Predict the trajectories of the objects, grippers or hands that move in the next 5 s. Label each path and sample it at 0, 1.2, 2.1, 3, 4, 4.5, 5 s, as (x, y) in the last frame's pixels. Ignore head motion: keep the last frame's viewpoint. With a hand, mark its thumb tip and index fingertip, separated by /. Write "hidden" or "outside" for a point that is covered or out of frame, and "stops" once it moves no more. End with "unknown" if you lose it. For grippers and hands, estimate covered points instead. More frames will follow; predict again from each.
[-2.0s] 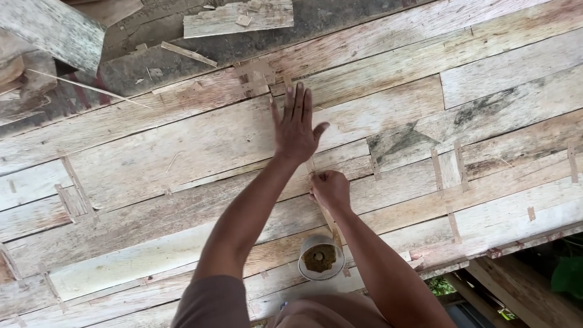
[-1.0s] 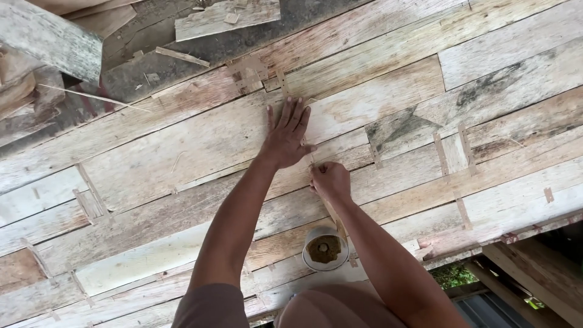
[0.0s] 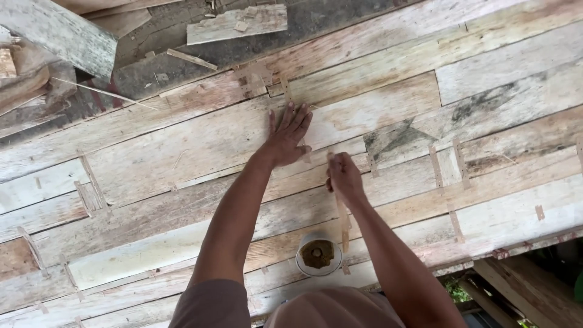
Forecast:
strip of brown paper tape: (340, 200) (336, 175) (317, 165) (328, 258) (320, 233) (318, 231) (353, 201)
left hand: (312, 148)/(312, 113) (312, 163)/(312, 114) (303, 116)/(298, 92) (312, 253)/(312, 245) (321, 234)/(315, 228) (314, 235)/(313, 223) (310, 219)/(302, 198)
right hand: (332, 156)/(328, 164) (320, 161)/(338, 154) (308, 164)/(317, 163) (342, 266)/(342, 259) (324, 244)/(326, 237) (326, 235)/(326, 230) (352, 197)/(354, 195)

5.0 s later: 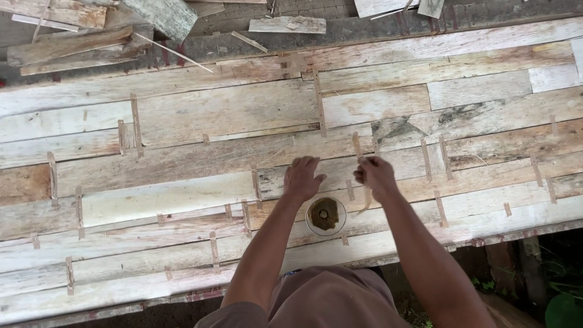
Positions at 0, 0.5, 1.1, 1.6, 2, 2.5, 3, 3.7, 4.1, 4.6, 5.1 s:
strip of brown paper tape: (361, 164) (324, 127) (307, 103) (307, 100) (307, 98) (305, 105) (309, 109) (314, 66) (317, 62) (321, 64) (339, 108)
left hand: (323, 175)/(318, 159) (293, 112)/(291, 91) (290, 86)/(295, 68) (295, 83)/(303, 68) (296, 83)/(304, 69) (301, 80)/(303, 70) (302, 80)/(304, 71) (304, 88)/(297, 62) (305, 87)/(296, 60) (305, 91)/(298, 62) (323, 132)/(319, 120)
right hand: (361, 159)/(362, 161) (324, 126)/(325, 132) (306, 89)/(307, 96) (306, 88)/(305, 96) (306, 86)/(304, 96) (305, 87)/(303, 96) (302, 89)/(304, 97) (307, 75)/(317, 62) (301, 67)/(321, 59) (311, 60)/(326, 58) (329, 114)/(338, 110)

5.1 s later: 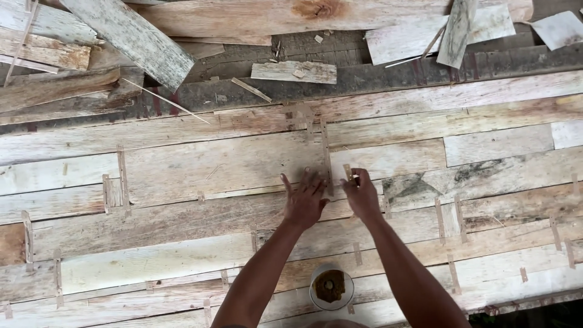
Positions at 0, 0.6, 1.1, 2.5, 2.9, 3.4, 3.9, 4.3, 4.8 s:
strip of brown paper tape: (349, 175) (342, 180) (339, 176) (376, 314) (359, 311) (348, 305) (361, 299) (366, 284) (363, 266)
left hand: (330, 199)/(326, 182) (325, 205)/(326, 181) (326, 203)/(322, 178) (335, 299)/(326, 279) (347, 309)/(344, 305) (331, 296)/(330, 290) (345, 296)/(342, 284) (355, 292)/(338, 267) (361, 272)/(360, 255)
right hand: (338, 183)/(347, 176) (333, 183)/(345, 176) (332, 183)/(344, 174) (370, 300)/(370, 296) (361, 315)/(358, 308) (366, 323)/(367, 317) (378, 312)/(379, 307) (378, 294)/(379, 290) (369, 274)/(371, 271)

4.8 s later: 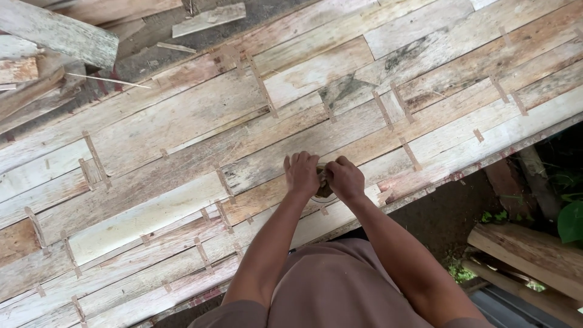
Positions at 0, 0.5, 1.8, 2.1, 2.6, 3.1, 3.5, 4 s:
strip of brown paper tape: (322, 168) (317, 170) (326, 103) (325, 106) (327, 112) (335, 119) (346, 91) (334, 89)
left hand: (323, 175)/(317, 160) (313, 175)/(310, 167) (319, 112)/(319, 94) (321, 105)/(320, 93) (324, 105)/(319, 92) (324, 104)/(320, 90) (323, 109)/(318, 82) (324, 106)/(316, 83)
right hand: (327, 172)/(329, 169) (320, 166)/(323, 168) (329, 107)/(331, 117) (332, 112)/(333, 119) (329, 113)/(331, 120) (334, 118)/(337, 122) (338, 94)/(350, 90) (327, 98)/(340, 86)

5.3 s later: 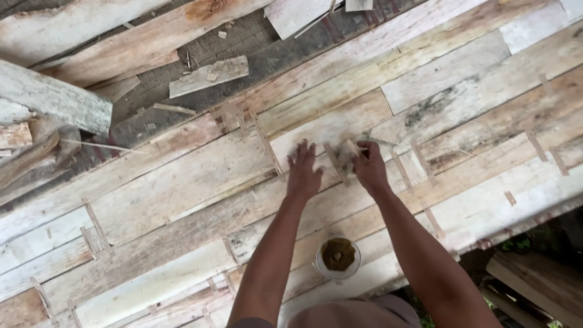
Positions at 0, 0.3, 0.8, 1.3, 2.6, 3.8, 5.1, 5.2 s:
small round plastic cup with brown sponge: (338, 257) (338, 257) (348, 254) (400, 206) (407, 199) stops
strip of brown paper tape: (354, 150) (379, 210) (379, 238) (430, 181) (423, 198) (409, 190) (400, 185) (400, 183)
left hand: (321, 170)/(313, 144) (315, 215)/(307, 206) (335, 257)/(324, 242) (388, 219)/(374, 208) (402, 201)/(398, 200) (396, 195)/(390, 179) (399, 188)/(394, 169) (394, 187)/(394, 170)
right hand: (355, 153)/(360, 145) (373, 211)/(380, 204) (372, 241)/(375, 237) (431, 187)/(427, 185) (454, 197)/(449, 195) (415, 187)/(426, 176) (406, 184)/(408, 183) (404, 186)/(408, 184)

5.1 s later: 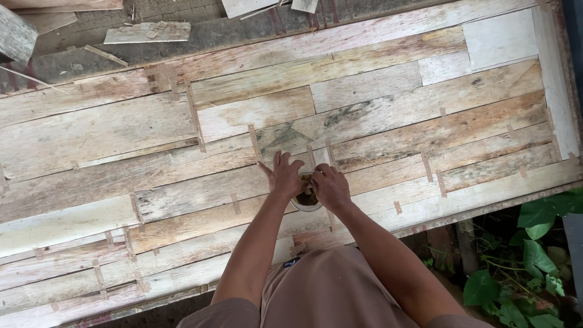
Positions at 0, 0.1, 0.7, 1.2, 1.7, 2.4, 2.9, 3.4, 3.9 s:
strip of brown paper tape: (306, 179) (307, 177) (319, 160) (332, 132) (326, 112) (316, 101) (312, 98) stops
left hand: (302, 180)/(303, 163) (298, 179)/(302, 163) (307, 184)/(300, 163) (308, 124)/(294, 124) (307, 92)/(300, 97) (313, 82)/(313, 80) (308, 82)/(308, 79) (305, 86)/(305, 83) (305, 86)/(304, 83)
right hand: (312, 180)/(315, 179) (311, 181)/(315, 180) (334, 148)/(336, 147) (339, 136)/(342, 138) (338, 130)/(339, 130) (322, 118)/(320, 122) (317, 115)/(316, 121) stops

